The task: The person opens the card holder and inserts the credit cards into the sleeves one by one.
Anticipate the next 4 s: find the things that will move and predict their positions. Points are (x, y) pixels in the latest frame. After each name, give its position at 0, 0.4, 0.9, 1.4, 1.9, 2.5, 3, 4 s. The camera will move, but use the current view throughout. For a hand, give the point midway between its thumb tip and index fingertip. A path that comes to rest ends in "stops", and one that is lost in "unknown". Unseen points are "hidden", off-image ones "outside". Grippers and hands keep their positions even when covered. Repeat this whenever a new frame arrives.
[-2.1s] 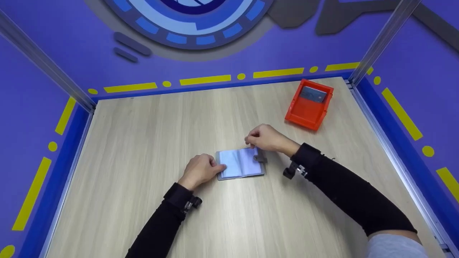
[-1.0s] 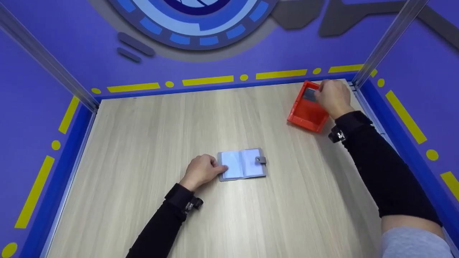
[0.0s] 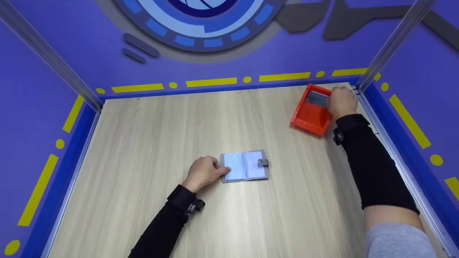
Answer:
teal credit card: (318, 100) (318, 100) (318, 99) (319, 98) (320, 97) (322, 85) (292, 84) (252, 135)
right hand: (333, 100) (335, 97) (335, 94) (337, 94) (337, 96) (335, 95) (302, 95) (266, 145)

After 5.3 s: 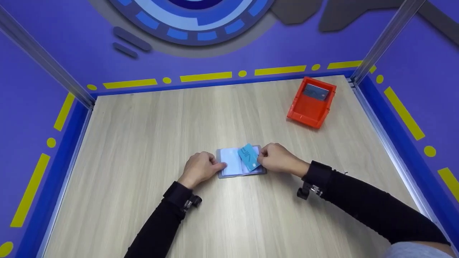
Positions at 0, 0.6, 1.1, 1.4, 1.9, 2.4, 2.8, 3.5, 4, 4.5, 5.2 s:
teal credit card: (249, 157) (244, 158) (241, 158) (239, 158) (236, 159) (232, 159) stops
right hand: (265, 163) (260, 165) (255, 167) (254, 167) (249, 169) (246, 169) (245, 169) (247, 160) (257, 147) (257, 151) (259, 152)

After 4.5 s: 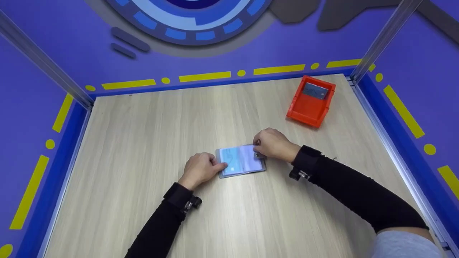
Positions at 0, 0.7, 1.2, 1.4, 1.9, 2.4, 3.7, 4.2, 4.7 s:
right hand: (257, 150) (258, 151) (257, 149) (255, 149) (250, 149) (242, 146) (245, 143) (255, 128) (289, 98)

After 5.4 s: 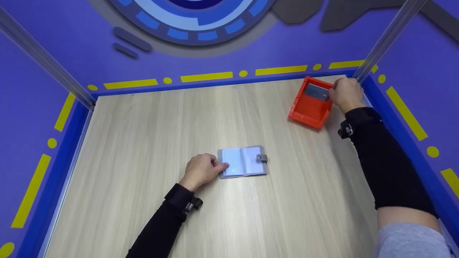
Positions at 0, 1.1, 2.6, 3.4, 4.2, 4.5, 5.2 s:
teal credit card: (317, 92) (317, 92) (315, 91) (316, 89) (316, 88) (316, 88) (317, 80)

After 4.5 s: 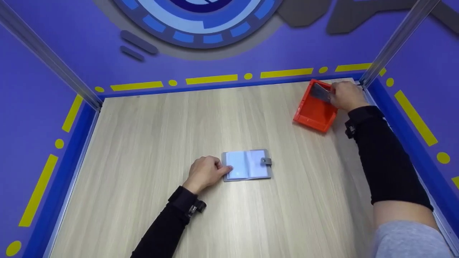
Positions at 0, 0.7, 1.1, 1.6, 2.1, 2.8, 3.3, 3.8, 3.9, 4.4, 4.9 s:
teal credit card: (321, 92) (323, 83) (302, 86) (273, 110) (259, 140) (256, 159) (255, 159) (255, 160) (255, 160) (250, 162) (246, 162)
right hand: (334, 99) (331, 95) (311, 94) (283, 120) (273, 148) (272, 165) (271, 166) (271, 167) (271, 167) (267, 169) (261, 172)

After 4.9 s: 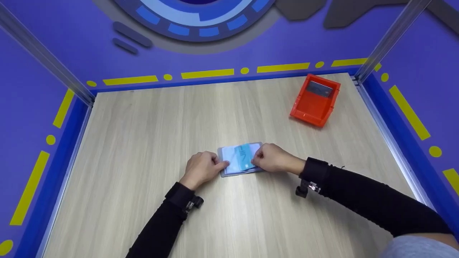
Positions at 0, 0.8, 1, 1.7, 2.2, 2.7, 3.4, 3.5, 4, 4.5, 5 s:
grey card holder with clear sleeves: (242, 159) (242, 158) (242, 158) (242, 159) (242, 158) (243, 159) (243, 159) (243, 159) (247, 157) (256, 156) (244, 158)
teal credit card: (243, 157) (238, 157) (237, 157) (232, 158) (230, 158) (239, 159) stops
right hand: (258, 167) (252, 168) (251, 168) (248, 168) (250, 164) (260, 152) (269, 154) (271, 154) (281, 152) (279, 145) (257, 146)

